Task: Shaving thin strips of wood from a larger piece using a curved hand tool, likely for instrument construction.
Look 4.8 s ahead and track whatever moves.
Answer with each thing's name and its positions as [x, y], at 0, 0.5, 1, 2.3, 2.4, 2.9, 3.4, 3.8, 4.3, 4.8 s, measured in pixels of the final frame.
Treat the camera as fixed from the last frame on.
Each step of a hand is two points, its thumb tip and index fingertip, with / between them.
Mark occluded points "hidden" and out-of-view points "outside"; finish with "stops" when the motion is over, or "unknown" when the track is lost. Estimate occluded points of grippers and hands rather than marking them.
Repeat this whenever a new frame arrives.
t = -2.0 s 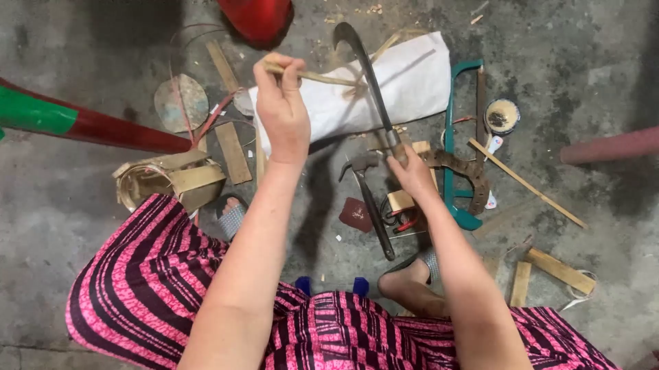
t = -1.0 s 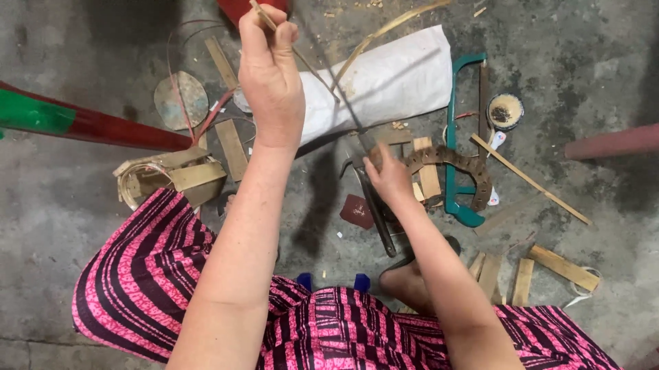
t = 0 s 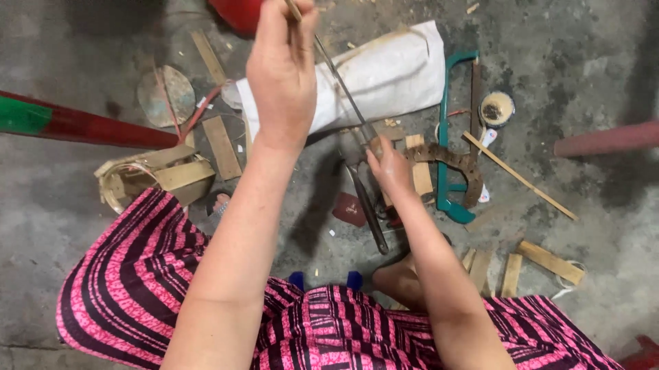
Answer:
curved billhook knife with wooden handle: [367, 129] [391, 125] [500, 79] [465, 128] [433, 158] [379, 186] [377, 192] stops
long bamboo stick: [317, 46] [298, 37] [372, 92] [326, 128] [319, 99] [355, 136] [389, 159] [387, 148] [392, 170] [371, 196]
thin flat bamboo strip: hidden hidden hidden hidden hidden hidden hidden hidden [414, 168] [400, 190]
curled bamboo shaving: [379, 41] [385, 12] hidden hidden hidden hidden hidden hidden hidden hidden
left hand: [312, 19]/[311, 11] [283, 6]/[279, 2] [284, 98]/[281, 102] [329, 73]/[340, 79] [319, 74]/[335, 71] [365, 112]/[386, 118] [407, 159]/[412, 144] [395, 133]/[408, 138] [411, 142]/[420, 152] [400, 136]/[416, 143]
right hand: [370, 154]/[378, 142] [389, 150]/[399, 134] [464, 116]/[475, 68] [462, 163]/[442, 135] [432, 184]/[419, 169] [383, 196]/[387, 195] [404, 151]/[412, 128] [424, 148]/[428, 148] [425, 181]/[430, 186] [412, 212]/[420, 214]

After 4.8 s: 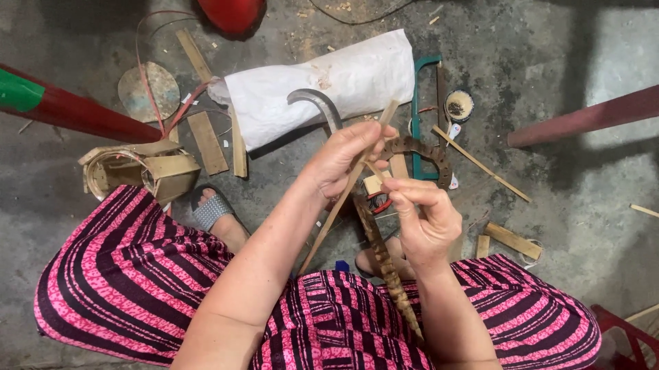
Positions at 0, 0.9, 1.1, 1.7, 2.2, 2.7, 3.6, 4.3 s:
long bamboo stick: [350, 183] [329, 179] [328, 176] [329, 174] [328, 172] [297, 175] [381, 137] [372, 148]
thin flat bamboo strip: [379, 175] [359, 239] [357, 255] [378, 229] [378, 180] [349, 225] [425, 161] [425, 161]
left hand: [377, 125]/[390, 132] [340, 104]/[357, 109] [337, 99]/[354, 105] [343, 103]/[356, 106] [347, 105]/[360, 110] [299, 112]/[309, 119] [382, 140]/[386, 131] [372, 139]/[378, 144]
right hand: [391, 194]/[398, 196] [402, 285]/[412, 287] [406, 320]/[420, 323] [408, 298]/[417, 257] [352, 194]/[339, 202] [342, 253]/[335, 295] [424, 149]/[432, 122] [383, 147]/[386, 125]

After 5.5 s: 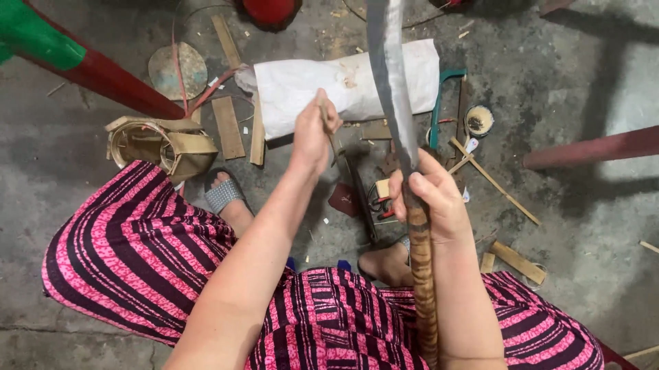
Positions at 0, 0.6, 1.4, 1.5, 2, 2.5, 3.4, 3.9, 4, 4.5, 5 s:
curved billhook knife with wooden handle: [412, 180] [390, 223] [410, 251] [402, 252] [396, 249] [393, 247] [392, 247] [394, 246] [397, 247] [405, 250] [408, 256]
long bamboo stick: [328, 128] [332, 125] [356, 138] [357, 142] [357, 152] [356, 153] [354, 152] [357, 152] [360, 154] [370, 149] [369, 151]
left hand: [316, 90]/[331, 116] [336, 90]/[339, 122] [349, 116]/[364, 143] [348, 121]/[362, 148] [349, 131]/[362, 156] [349, 133]/[359, 157] [347, 134]/[361, 156] [349, 135]/[360, 157] [351, 139]/[367, 153] [370, 148]/[369, 152] [374, 152]/[373, 151]
right hand: [417, 179]/[402, 146] [384, 219]/[375, 203] [393, 191]/[401, 141] [380, 196]/[386, 148] [370, 190]/[376, 190] [369, 188]/[367, 174] [365, 188]/[368, 192] [367, 185]/[370, 193] [372, 187]/[376, 194] [381, 187]/[385, 191] [382, 195]/[388, 203]

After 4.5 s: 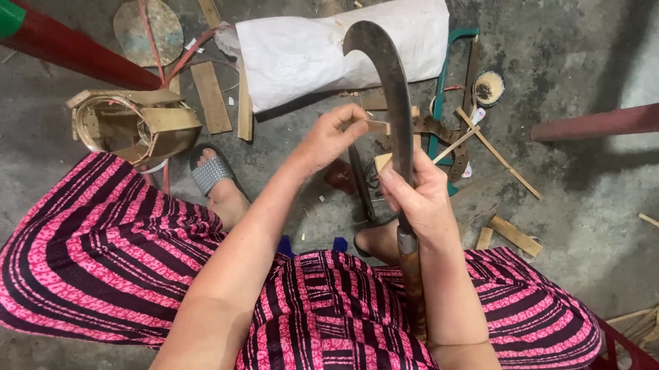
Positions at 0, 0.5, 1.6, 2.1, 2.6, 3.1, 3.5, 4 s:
curved billhook knife with wooden handle: [407, 236] [410, 243] [397, 215] [377, 208] [357, 204] [376, 211] [398, 217] [412, 230]
long bamboo stick: [369, 124] [368, 126] [366, 124] [350, 123] [318, 182] [311, 174] [310, 135] [298, 125]
left hand: [369, 123]/[368, 127] [373, 127]/[373, 126] [330, 97]/[340, 85] [359, 121]/[353, 97] [327, 144]/[324, 128] [311, 157]/[309, 154] [311, 123]/[317, 108] [313, 105]/[315, 91]
right hand: [382, 168]/[386, 173] [383, 177]/[390, 187] [375, 161]/[375, 138] [352, 155]/[358, 133] [329, 163]/[331, 144] [354, 152]/[350, 130] [381, 146]/[372, 121] [397, 157]/[386, 130]

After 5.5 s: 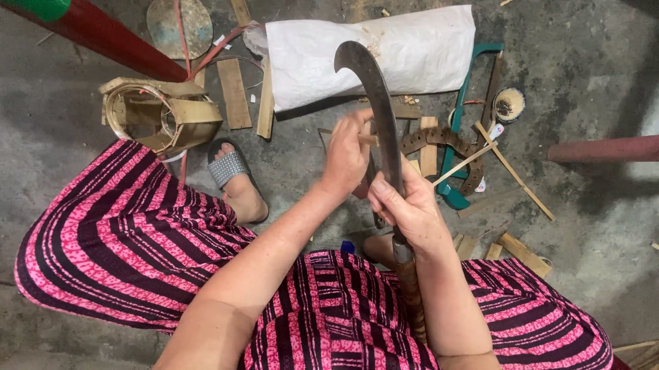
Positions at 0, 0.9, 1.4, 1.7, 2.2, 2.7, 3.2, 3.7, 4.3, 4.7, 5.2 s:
curved billhook knife with wooden handle: [402, 245] [405, 244] [412, 246] [416, 250] [416, 250] [413, 246] [415, 247] [410, 258] stops
long bamboo stick: [360, 140] [368, 138] [378, 139] [375, 137] [375, 137] [376, 139] [381, 140] [373, 153] [376, 153] [384, 155] [376, 153]
left hand: [367, 123]/[379, 114] [382, 132]/[388, 116] [377, 132]/[383, 143] [381, 132]/[381, 144] [382, 130]/[380, 145] [380, 134]/[379, 147] [380, 134]/[382, 146] [382, 124]/[371, 161] [387, 128]/[373, 168] [388, 135]/[378, 171] [376, 127]/[374, 167]
right hand: [374, 175]/[375, 186] [379, 175]/[381, 186] [390, 180]/[396, 190] [393, 185]/[397, 196] [394, 184]/[396, 195] [393, 181]/[396, 193] [398, 177]/[397, 187] [381, 216]/[397, 172] [388, 202]/[401, 161] [397, 189]/[396, 172] [390, 192]/[388, 192]

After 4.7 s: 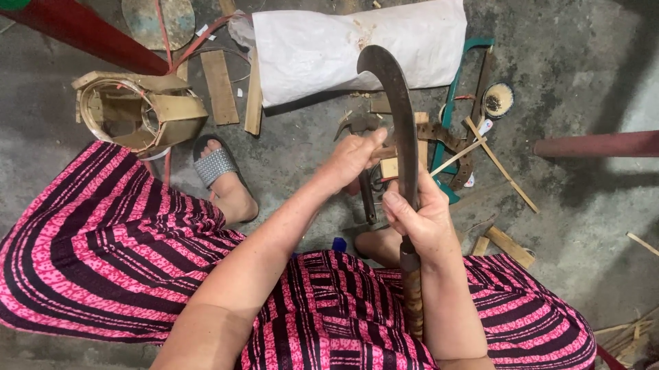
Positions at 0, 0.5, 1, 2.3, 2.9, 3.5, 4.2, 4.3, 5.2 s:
curved billhook knife with wooden handle: [410, 255] [406, 257] [403, 256] [386, 222] [378, 209] [364, 207] [373, 204] [371, 203] [373, 196]
long bamboo stick: [375, 152] [367, 151] [367, 148] [360, 126] [370, 109] [362, 112] [383, 111] [384, 109] [394, 103]
left hand: [379, 132]/[368, 168] [368, 125]/[365, 165] [363, 125]/[367, 161] [309, 99]/[318, 87] [315, 99]/[325, 86] [314, 98]/[324, 84] [316, 101]/[322, 89] [318, 101]/[324, 89] [377, 114]/[363, 121]
right hand: [390, 189]/[389, 171] [384, 193]/[382, 192] [383, 191]/[385, 202] [368, 160]/[376, 131] [359, 146]/[361, 115] [345, 150]/[346, 124] [357, 147]/[351, 130] [352, 147]/[350, 131] [361, 143]/[352, 140]

